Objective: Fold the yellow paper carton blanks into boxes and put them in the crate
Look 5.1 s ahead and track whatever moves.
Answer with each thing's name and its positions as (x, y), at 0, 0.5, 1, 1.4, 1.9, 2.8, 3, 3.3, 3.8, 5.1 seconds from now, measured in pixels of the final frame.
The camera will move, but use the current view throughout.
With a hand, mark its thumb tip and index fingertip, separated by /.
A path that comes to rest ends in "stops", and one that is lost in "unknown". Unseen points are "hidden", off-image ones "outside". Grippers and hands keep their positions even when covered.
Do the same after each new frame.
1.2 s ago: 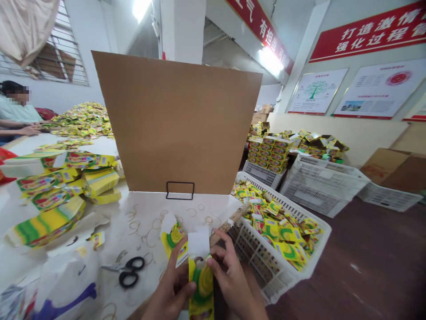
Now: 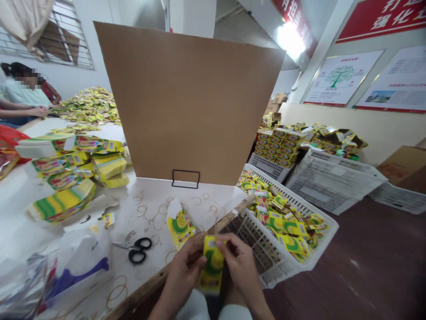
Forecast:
yellow paper carton: (180, 227) (179, 226) (182, 238) (189, 251) (196, 249) (203, 270) (203, 268) (206, 270) (291, 195) hidden
yellow paper carton: hidden hidden hidden (176, 228) (176, 228) (176, 228) (176, 228) (176, 228) (179, 227) (186, 247)
left hand: (205, 256)/(202, 235) (185, 249)/(186, 236) (174, 236)/(177, 229) (184, 244)/(191, 231) (193, 245)/(183, 228) (201, 264)/(201, 239) (203, 264)/(203, 237) (203, 263)/(200, 237) (190, 248)/(188, 232) (187, 240)/(191, 232)
right hand: (226, 237)/(224, 236) (189, 230)/(190, 224) (193, 232)/(193, 230) (194, 247)/(192, 243) (199, 248)/(201, 242) (214, 247)/(206, 242) (207, 252)/(205, 238) (206, 248)/(205, 237) (248, 219)/(258, 215) (196, 245)/(195, 245)

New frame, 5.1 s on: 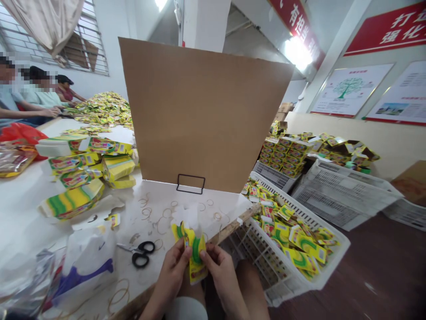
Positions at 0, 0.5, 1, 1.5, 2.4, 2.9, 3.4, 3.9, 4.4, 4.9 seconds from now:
yellow paper carton: (195, 253) (202, 262) (209, 280) (209, 274) hidden hidden hidden hidden hidden hidden
yellow paper carton: (178, 231) (178, 231) (178, 231) (178, 231) (184, 230) (187, 247) (193, 259) (203, 265) (210, 283) (209, 276)
left hand: (192, 246)/(196, 239) (198, 257)/(192, 233) (206, 273)/(203, 242) (207, 267)/(208, 242) (189, 257)/(190, 246) (182, 243)/(187, 234) (192, 251)/(196, 245) (198, 259)/(195, 234) (204, 278)/(201, 240) (206, 271)/(206, 244)
right hand: (201, 253)/(199, 252) (209, 253)/(210, 234) (220, 250)/(218, 237) (212, 257)/(212, 244) (194, 237)/(194, 232) (199, 241)/(199, 239) (201, 254)/(200, 253) (210, 256)/(210, 235) (220, 251)/(216, 245) (213, 258)/(213, 243)

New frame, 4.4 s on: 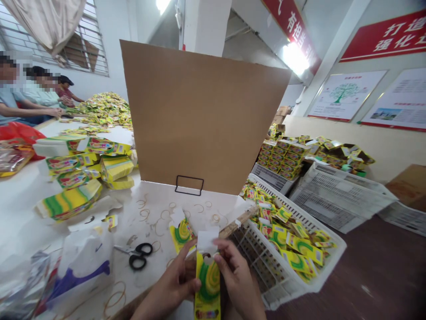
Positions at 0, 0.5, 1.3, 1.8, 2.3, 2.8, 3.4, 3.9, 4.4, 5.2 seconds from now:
yellow paper carton: (208, 284) (207, 277) (255, 214) hidden hidden hidden hidden hidden hidden hidden
yellow paper carton: (181, 234) (181, 234) (183, 233) (182, 233) (188, 246) (191, 261) (201, 264) (205, 279) (204, 274) (208, 276)
left hand: (202, 279)/(199, 242) (204, 273)/(204, 246) (197, 258)/(195, 238) (189, 262)/(195, 245) (180, 243)/(184, 238) (190, 249)/(195, 246) (198, 265)/(193, 235) (202, 275)/(198, 241) (203, 270)/(202, 246) (205, 271)/(201, 244)
right hand: (218, 253)/(214, 246) (211, 260)/(211, 245) (253, 236)/(258, 232) (191, 240)/(190, 235) (199, 244)/(198, 242) (199, 257)/(196, 257) (208, 257)/(210, 235) (218, 252)/(216, 237) (210, 261)/(210, 245) (209, 257)/(209, 245)

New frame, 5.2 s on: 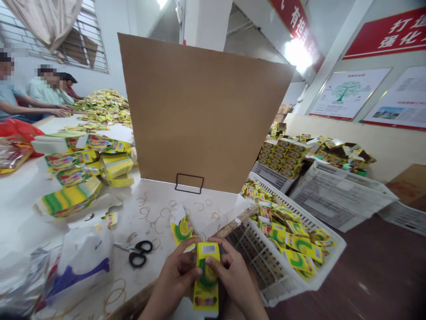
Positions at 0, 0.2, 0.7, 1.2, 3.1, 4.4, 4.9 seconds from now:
yellow paper carton: (207, 275) (210, 278) (279, 199) hidden hidden hidden hidden
yellow paper carton: (182, 230) (182, 230) (181, 232) (181, 229) (196, 260) (200, 272) (202, 270)
left hand: (204, 270)/(201, 242) (207, 271)/(203, 244) (192, 254)/(190, 236) (186, 262)/(189, 245) unknown
right hand: (208, 255)/(209, 243) (216, 248)/(211, 246) (248, 232)/(253, 229) (191, 239)/(191, 233) (204, 253)/(205, 232) (204, 255)/(204, 243) (205, 259)/(206, 243)

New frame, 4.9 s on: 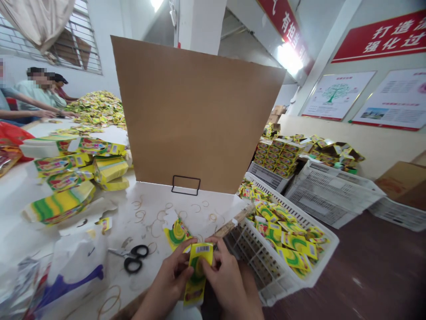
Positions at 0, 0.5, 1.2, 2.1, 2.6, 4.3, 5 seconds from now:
yellow paper carton: (176, 234) (176, 234) (178, 235) (185, 254) (186, 253) (191, 263) (201, 280)
left hand: (195, 266)/(198, 240) (198, 269)/(195, 243) (187, 266)/(188, 248) (180, 253)/(187, 242) (183, 254)/(188, 243) (185, 257)/(179, 232) unknown
right hand: (202, 261)/(203, 245) (204, 255)/(200, 245) (190, 244)/(190, 237) (195, 256)/(194, 251) (194, 257)/(191, 256) (195, 265)/(200, 234) (207, 254)/(207, 250)

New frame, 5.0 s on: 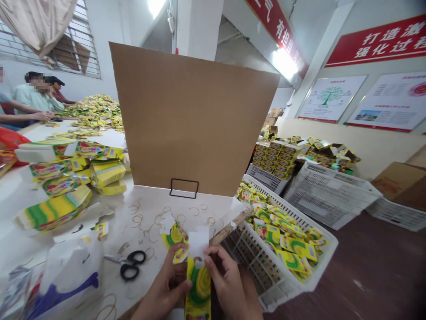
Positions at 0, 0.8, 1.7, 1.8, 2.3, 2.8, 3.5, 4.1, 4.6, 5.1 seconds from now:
yellow paper carton: (198, 286) (194, 281) (196, 282) (197, 283) (271, 208) hidden hidden hidden hidden hidden
yellow paper carton: (174, 239) (174, 239) (174, 239) (174, 239) (175, 240) (173, 235) (174, 259) (186, 269) (192, 286) (201, 288)
right hand: (205, 258)/(205, 254) (198, 264)/(199, 250) (206, 257)/(202, 251) (205, 258)/(201, 253) (255, 233)/(263, 231) (179, 244)/(183, 234) (189, 246)/(188, 247) (196, 264)/(195, 267) (207, 264)/(202, 257) (216, 264)/(206, 257)

